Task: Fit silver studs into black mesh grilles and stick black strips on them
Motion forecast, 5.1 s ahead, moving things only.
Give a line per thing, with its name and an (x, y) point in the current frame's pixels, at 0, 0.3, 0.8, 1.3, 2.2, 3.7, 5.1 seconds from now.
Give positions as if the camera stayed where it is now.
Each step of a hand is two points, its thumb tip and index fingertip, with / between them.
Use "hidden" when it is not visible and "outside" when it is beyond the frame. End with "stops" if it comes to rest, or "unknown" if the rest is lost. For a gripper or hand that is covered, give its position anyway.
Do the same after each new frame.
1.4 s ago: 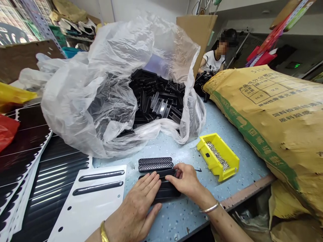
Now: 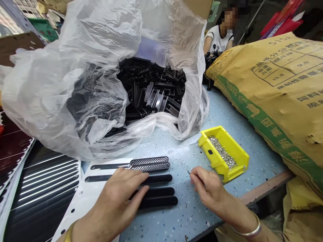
thin black pick tool: (191, 174) (182, 181) (178, 182) (176, 182) hidden hidden hidden
left hand: (145, 184)/(152, 175) (153, 181)/(162, 180) (164, 180)/(164, 184) (165, 179)/(162, 187) (164, 180)/(162, 186) (164, 181)/(166, 184) (166, 180)/(169, 182)
right hand: (193, 176)/(192, 183) (183, 182)/(178, 181) (180, 182)/(178, 190) (177, 180)/(175, 188) (176, 178)/(174, 186) (180, 182)/(176, 193) (180, 178)/(176, 188)

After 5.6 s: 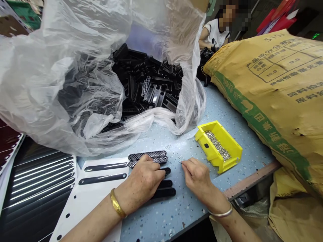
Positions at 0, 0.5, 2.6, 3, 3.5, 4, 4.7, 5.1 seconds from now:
white perforated backing sheet: (93, 200) (93, 200) outside outside outside outside outside (45, 239)
black adhesive strip: (103, 179) (103, 179) outside outside outside outside (153, 213) (160, 171)
black adhesive strip: (106, 167) (106, 167) (101, 225) (92, 233) outside outside (55, 193) (36, 168)
thin black pick tool: (182, 164) hidden (186, 185) (186, 185) (186, 185) (186, 185) hidden hidden
left hand: (163, 172)/(164, 180) (144, 153)/(149, 154) outside outside outside outside unknown
right hand: (184, 164)/(180, 168) (162, 169)/(166, 171) outside outside outside outside (185, 206)/(182, 190) (181, 172)/(180, 165)

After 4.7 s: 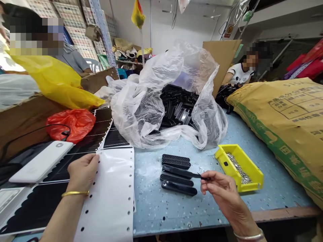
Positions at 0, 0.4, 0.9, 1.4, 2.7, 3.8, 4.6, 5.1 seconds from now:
white perforated backing sheet: (122, 203) (114, 188) (125, 171) stops
black adhesive strip: (189, 175) (190, 163) (180, 163) (177, 162) (173, 165) stops
black adhesive strip: (128, 160) (119, 145) (123, 148) stops
right hand: (207, 181)/(204, 175) (203, 168)/(202, 165) (193, 166)/(194, 165) (191, 161)/(192, 161) (182, 161)/(184, 163) (183, 161)/(184, 162) (184, 162)/(184, 162) (185, 163)/(184, 164)

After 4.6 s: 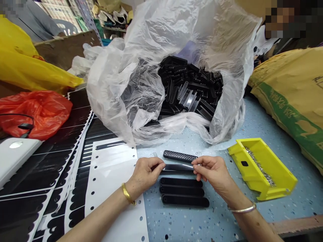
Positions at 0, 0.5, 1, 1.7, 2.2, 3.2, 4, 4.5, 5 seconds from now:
black adhesive strip: (178, 167) (178, 168) (178, 168) (177, 167) (176, 167) (178, 168) (176, 169) (183, 170) (189, 169)
left hand: (164, 164)/(165, 170) (164, 164)/(165, 170) (164, 164)/(165, 170) (164, 163)/(164, 170) (164, 164)/(165, 170) (165, 164)/(166, 170) (163, 158)/(163, 165) (165, 181)/(184, 172) (185, 191)/(193, 175)
right hand: (192, 166)/(192, 165) (194, 167)/(191, 167) (193, 167)/(191, 166) (193, 166)/(188, 168) (193, 164)/(188, 166) (194, 168)/(192, 170) (195, 169)/(192, 172) (194, 168)/(191, 171) (199, 162)/(194, 166)

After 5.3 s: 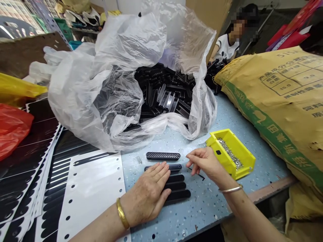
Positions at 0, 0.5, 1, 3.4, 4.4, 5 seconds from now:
white perforated backing sheet: (94, 192) (94, 192) (94, 192) outside outside outside
black adhesive strip: (95, 158) (95, 158) (95, 158) outside outside outside
left hand: (168, 190)/(174, 172) (167, 191)/(174, 171) (147, 160)/(148, 159) outside outside outside
right hand: (185, 157)/(187, 162) (176, 164)/(179, 168) (183, 160)/(182, 170) unknown

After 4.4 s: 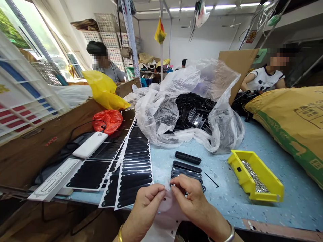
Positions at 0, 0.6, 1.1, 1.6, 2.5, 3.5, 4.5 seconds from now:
white perforated backing sheet: (164, 218) outside outside (202, 202) stops
black adhesive strip: (174, 185) (237, 239) (218, 187) (198, 151) (187, 151) stops
left hand: (168, 190)/(170, 200) (161, 240)/outside outside (175, 154)/(178, 146) (177, 156)/(179, 155) stops
right hand: (175, 186)/(169, 188) (255, 228)/(251, 227) (231, 195)/(230, 188) (210, 158)/(209, 157) (196, 153)/(197, 154) stops

